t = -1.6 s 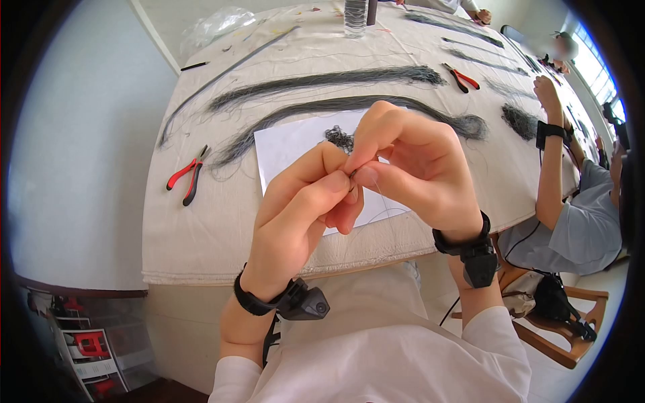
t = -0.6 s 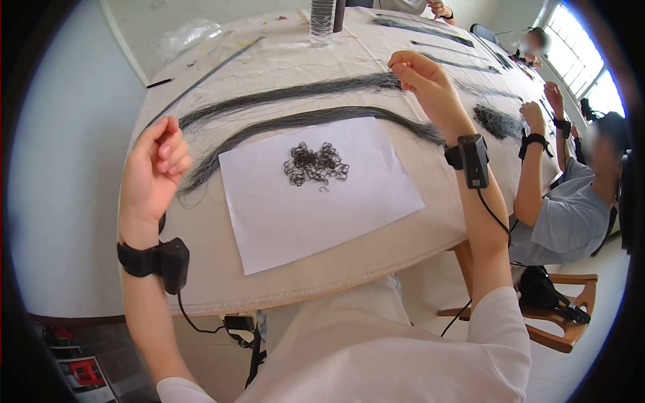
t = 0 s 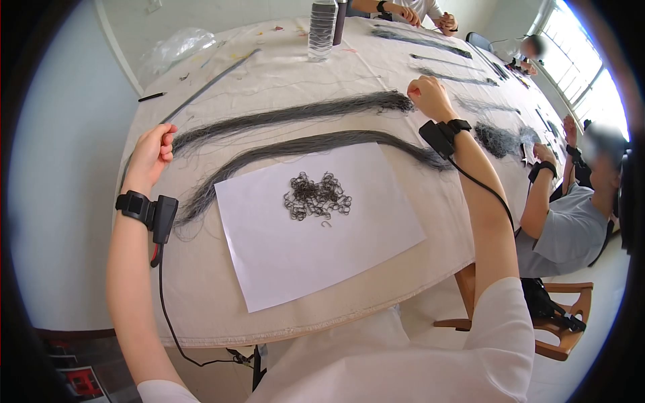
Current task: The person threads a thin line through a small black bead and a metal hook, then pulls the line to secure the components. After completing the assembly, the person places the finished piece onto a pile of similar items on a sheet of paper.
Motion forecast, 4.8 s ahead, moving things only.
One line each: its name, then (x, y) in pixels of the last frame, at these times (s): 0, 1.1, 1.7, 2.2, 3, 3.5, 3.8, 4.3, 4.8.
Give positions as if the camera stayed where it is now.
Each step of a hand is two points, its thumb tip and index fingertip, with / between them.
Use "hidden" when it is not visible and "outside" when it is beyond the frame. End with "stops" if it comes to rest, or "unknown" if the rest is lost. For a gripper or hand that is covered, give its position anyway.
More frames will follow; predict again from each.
thin gray fishing line: hidden hidden hidden (299, 157) (293, 130) (271, 120) (319, 166) (398, 274) (372, 272)
left hand: (169, 123)/(173, 129) (264, 173)/(271, 182) (277, 155)/(280, 157) (286, 161)/(284, 157) (204, 149)/(196, 154) (109, 187)/(122, 168) (218, 222)/(222, 208) (324, 216)/(326, 217) (327, 218)/(329, 219)
right hand: (412, 93)/(411, 92) (331, 147)/(332, 143) (325, 150)/(326, 146) (315, 157)/(309, 153) (373, 119)/(367, 122) (416, 104)/(407, 105) (417, 141)/(416, 142) (450, 295)/(442, 296) (383, 248)/(379, 246)

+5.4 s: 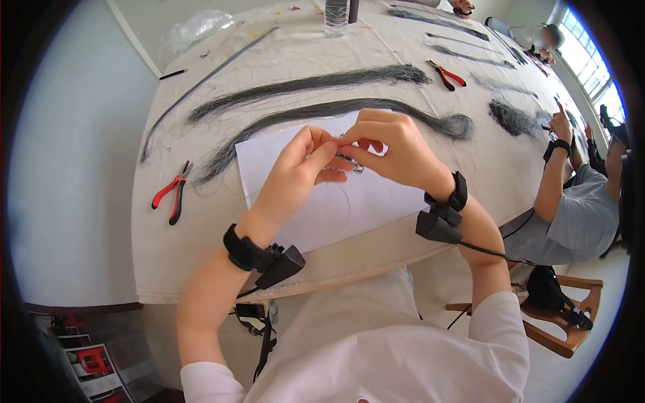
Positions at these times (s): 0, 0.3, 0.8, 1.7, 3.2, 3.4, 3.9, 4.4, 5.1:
thin gray fishing line: (346, 205) (342, 201) (343, 195) (342, 203) (330, 204) (334, 210) (337, 205) (336, 204) (286, 168)
small dark metal hook: (336, 144) (330, 150) (332, 151) (332, 151) (321, 128) (312, 128) (318, 144) (320, 143) (272, 113)
left hand: (331, 140)/(337, 143) (327, 151)/(329, 154) (328, 154)/(329, 157) (330, 155)/(330, 160) (313, 127)/(321, 121) (298, 125)/(318, 124) (318, 150)/(317, 152) (318, 147)/(317, 153) (270, 117)/(273, 125)
right hand: (352, 151)/(349, 145) (347, 159)/(345, 153) (353, 156)/(349, 150) (344, 158)/(342, 153) (339, 133)/(340, 130) (331, 127)/(329, 120) (336, 149)/(334, 142) (338, 146)/(336, 140) (313, 184)/(311, 181)

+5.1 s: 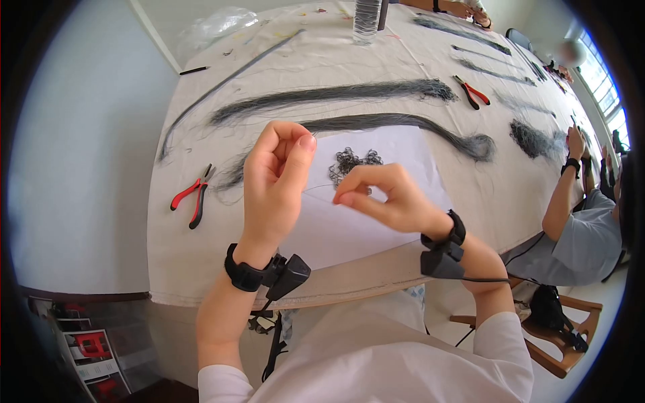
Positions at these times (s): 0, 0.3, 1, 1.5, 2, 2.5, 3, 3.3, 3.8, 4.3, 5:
thin gray fishing line: (321, 191) (334, 167) (340, 116) (364, 110) (373, 165) (373, 188) (362, 179) (360, 157) (358, 161) (362, 160) (376, 196)
small dark metal hook: (311, 136) (280, 121) (227, 111) (262, 118) (345, 165) (369, 186) (355, 170) (340, 161) (347, 164) (340, 160) (353, 171)
left hand: (308, 140)/(310, 147) (278, 122)/(281, 129) (222, 111)/(228, 114) (258, 119)/(261, 121) (340, 168)/(335, 171) (363, 189)/(365, 184) (349, 172)/(352, 172) (334, 161)/(336, 164) (341, 163)/(341, 168) (335, 161)/(335, 163) (347, 171)/(351, 176)
right hand: (344, 207)/(342, 204) (400, 153)/(391, 149) (449, 110)/(445, 112) (487, 96)/(482, 90) (395, 150)/(402, 121) (371, 186)/(368, 115) (365, 190)/(368, 134) (365, 173)/(366, 157) (370, 164)/(360, 158) (377, 149)/(373, 148) (366, 176)/(362, 174)

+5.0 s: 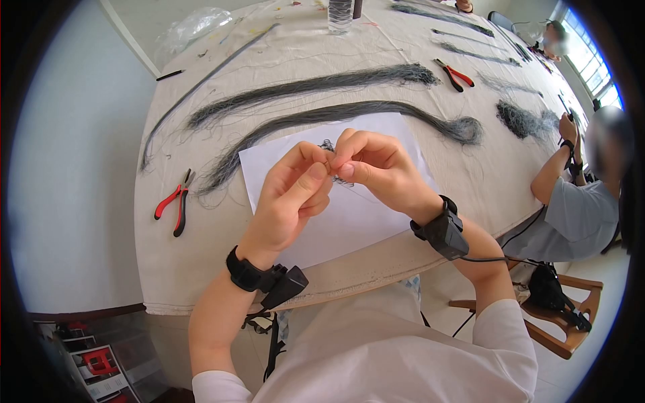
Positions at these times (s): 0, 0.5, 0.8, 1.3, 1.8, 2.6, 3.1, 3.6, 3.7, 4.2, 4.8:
thin gray fishing line: (355, 189) (355, 191) (355, 192) (351, 158) (364, 207) (345, 178) (340, 177) (343, 162) (345, 156) (344, 160) (340, 166)
small dark metal hook: (328, 165) (328, 166) (330, 167) (336, 171) (345, 185) (336, 175) (331, 174) (332, 169) (328, 165) (333, 168) (333, 168)
left hand: (321, 165)/(327, 170) (322, 164)/(330, 168) (325, 165)/(335, 170) (331, 176)/(328, 175) (338, 190)/(334, 188) (329, 177)/(330, 179) (325, 177)/(325, 177) (327, 176)/(327, 175) (324, 168)/(320, 169) (327, 176)/(322, 171) (328, 175)/(322, 173)
right hand: (343, 169)/(339, 167) (344, 169)/(342, 162) (350, 157)/(348, 153) (368, 137)/(364, 136) (350, 172)/(348, 165) (341, 172)/(340, 172) (344, 174)/(341, 174) (351, 152)/(350, 159) (356, 145)/(357, 146) (358, 161)/(353, 154) (352, 172)/(343, 160)

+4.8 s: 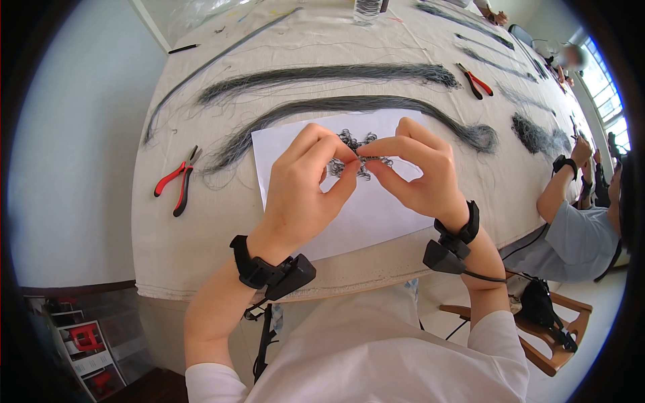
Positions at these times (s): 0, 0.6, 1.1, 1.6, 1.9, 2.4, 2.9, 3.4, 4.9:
thin gray fishing line: (365, 158) (365, 160) (367, 160) (389, 131) (368, 151) (362, 153) (363, 153) (362, 153) (368, 150)
small dark metal hook: (358, 159) (357, 160) (361, 162) (361, 143) (353, 154) (352, 152) (354, 153) hidden (354, 151)
left hand: (351, 166)/(346, 163) (351, 167)/(348, 161) (355, 170)/(351, 159) (342, 149)/(345, 144) (330, 158)/(335, 154) (334, 159)/(337, 152) (337, 158)/(341, 152) unknown
right hand: (375, 166)/(369, 152) (372, 166)/(370, 155) (378, 163)/(373, 152) (391, 144)/(388, 114) (391, 157)/(382, 137) (375, 166)/(369, 143) (372, 166)/(368, 140) (373, 165)/(371, 139) (395, 151)/(389, 135)

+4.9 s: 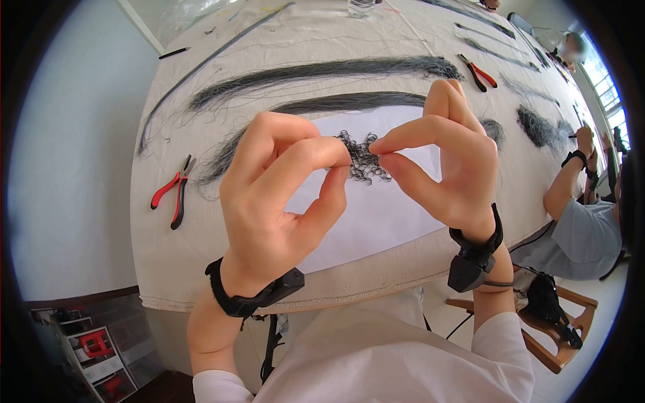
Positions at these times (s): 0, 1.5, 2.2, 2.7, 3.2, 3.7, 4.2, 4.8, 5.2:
thin gray fishing line: (367, 162) (359, 173) (390, 191) (371, 183) (371, 181) (367, 182) (385, 181) stops
small dark metal hook: (351, 165) (347, 157) (368, 179) (360, 177) (357, 173) (352, 161) (356, 166) (362, 177) (359, 176)
left hand: (328, 171)/(338, 162) (331, 162)/(333, 159) (344, 184)/(347, 178) (330, 179)/(337, 173) (330, 175)/(341, 169) (328, 164)/(332, 159) (334, 168)/(330, 159) (335, 177)/(337, 172) (336, 173)/(330, 173)
right hand: (397, 161)/(390, 145) (386, 199)/(369, 173) (382, 161)/(382, 155) (379, 204)/(365, 191) (381, 192)/(366, 189) (383, 203)/(365, 184) (388, 217)/(359, 175) (370, 132)/(362, 124) (366, 158)/(359, 153)

